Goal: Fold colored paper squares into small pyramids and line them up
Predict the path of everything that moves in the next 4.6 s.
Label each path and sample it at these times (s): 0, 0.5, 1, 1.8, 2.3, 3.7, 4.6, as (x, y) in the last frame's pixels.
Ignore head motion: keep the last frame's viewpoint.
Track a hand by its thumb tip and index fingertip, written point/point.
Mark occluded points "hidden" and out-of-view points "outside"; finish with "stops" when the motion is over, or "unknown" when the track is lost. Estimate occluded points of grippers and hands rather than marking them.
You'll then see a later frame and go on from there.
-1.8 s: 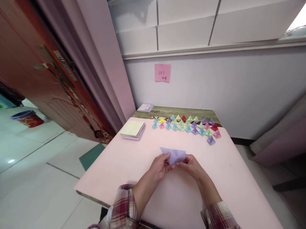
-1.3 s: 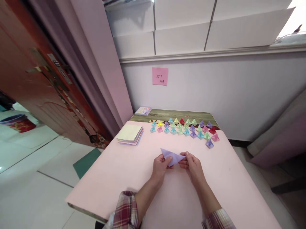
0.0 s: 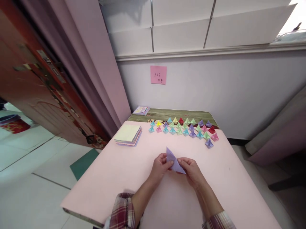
left hand: (174, 161)/(172, 158) (171, 156)/(170, 158) (173, 160)/(172, 163) (176, 161)/(176, 159) (172, 163)/(176, 164) (175, 164)/(176, 152) (171, 159)/(175, 154)
right hand: (178, 160)/(175, 163) (177, 160)/(172, 161) (177, 160)/(174, 159) (176, 159)/(173, 160) (176, 161)/(174, 161) (180, 162)/(179, 153) (181, 163)/(180, 152)

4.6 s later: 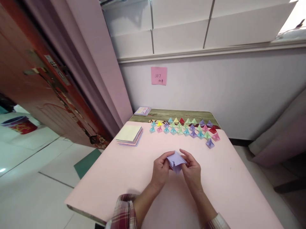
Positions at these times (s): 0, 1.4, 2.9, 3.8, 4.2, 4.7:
lavender origami paper: (176, 161) (173, 161) (172, 163) (169, 159) stops
left hand: (171, 158)/(175, 153) (167, 157)/(171, 155) (170, 159)/(167, 162) (167, 156)/(166, 157) (167, 159)/(170, 159) (169, 159)/(170, 160)
right hand: (181, 162)/(180, 151) (180, 158)/(177, 157) (176, 159)/(178, 162) (172, 161)/(171, 163) (171, 163)/(170, 165) (172, 161)/(175, 160)

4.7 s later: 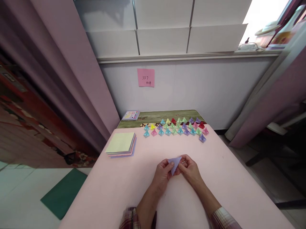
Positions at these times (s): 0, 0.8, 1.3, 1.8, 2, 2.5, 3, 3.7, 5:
lavender origami paper: (175, 163) (172, 165) (174, 164) (172, 165) (174, 160) (174, 156) (172, 158) (175, 157) (176, 164)
left hand: (175, 162)/(175, 163) (176, 165)/(171, 154) (176, 164)/(173, 168) (166, 157)/(170, 166) (177, 165)/(175, 170) (173, 164)/(171, 167) (175, 162)/(172, 167) (174, 164)/(170, 162) (176, 164)/(176, 166)
right hand: (177, 163)/(179, 161) (174, 161)/(175, 165) (175, 158)/(175, 160) (174, 160)/(175, 163) (177, 156)/(176, 159) (179, 155)/(179, 158) (176, 159)/(175, 162) (180, 156)/(179, 158) (180, 162)/(179, 164)

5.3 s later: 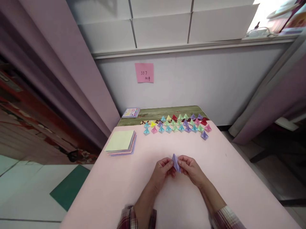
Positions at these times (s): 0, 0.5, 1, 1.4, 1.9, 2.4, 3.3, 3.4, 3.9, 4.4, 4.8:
lavender origami paper: (176, 163) (177, 162) (177, 160) (179, 161) (179, 164) (179, 166) (174, 162) (175, 161) (177, 160) (170, 146) (167, 145)
left hand: (174, 161)/(175, 166) (176, 162)/(174, 165) (181, 161)/(178, 163) (183, 162)/(180, 163) (183, 164)/(180, 165) (182, 165)/(180, 167) (176, 162)/(176, 163) (177, 163)/(176, 163) (179, 163)/(176, 168) (170, 147)/(169, 150) (167, 146)/(166, 146)
right hand: (178, 161)/(177, 164) (180, 161)/(181, 163) (181, 159)/(180, 153) (182, 159)/(180, 154) (182, 164)/(181, 157) (183, 167)/(179, 161) (187, 162)/(181, 160) (185, 160)/(180, 158) (182, 162)/(181, 164) (174, 144)/(173, 146) (172, 146)/(170, 146)

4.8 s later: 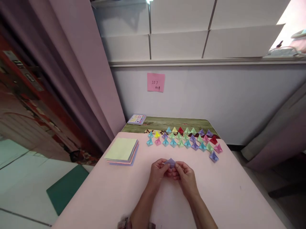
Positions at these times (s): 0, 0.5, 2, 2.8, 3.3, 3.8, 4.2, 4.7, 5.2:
lavender origami paper: (171, 163) (172, 165) (172, 166) (175, 164) (172, 164) (172, 166) (173, 168) (173, 173) (172, 172)
left hand: (171, 164)/(170, 165) (171, 163)/(172, 165) (171, 165)/(169, 168) (174, 168)/(173, 167) (171, 165)/(171, 167) (170, 163)/(171, 169) (172, 165)/(172, 171) (173, 169)/(172, 172) (173, 169)/(170, 161)
right hand: (176, 165)/(174, 165) (176, 165)/(175, 166) (176, 165)/(174, 164) (179, 164)/(179, 165) (177, 165)/(177, 166) (177, 165)/(174, 164) (176, 167)/(174, 169) (175, 169)/(177, 172) (174, 168)/(175, 165)

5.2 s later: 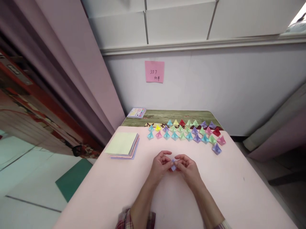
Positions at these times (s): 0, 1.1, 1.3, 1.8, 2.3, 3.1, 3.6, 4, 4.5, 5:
lavender origami paper: (174, 165) (176, 164) (175, 161) (174, 159) (173, 159) (173, 159) stops
left hand: (175, 163)/(171, 155) (178, 165)/(176, 168) (177, 163)/(174, 165) (176, 161)/(175, 162) (174, 161)/(173, 164) (172, 158)/(174, 163) (175, 159)/(173, 162) (176, 161)/(175, 164) (174, 159)/(172, 159) (174, 158)/(173, 159)
right hand: (176, 162)/(176, 159) (178, 159)/(178, 162) (178, 158)/(177, 156) (177, 160)/(176, 154) (176, 163)/(172, 159) (177, 169)/(172, 169) (175, 161)/(175, 163) (177, 161)/(178, 165) (176, 161)/(176, 159) (177, 161)/(178, 159)

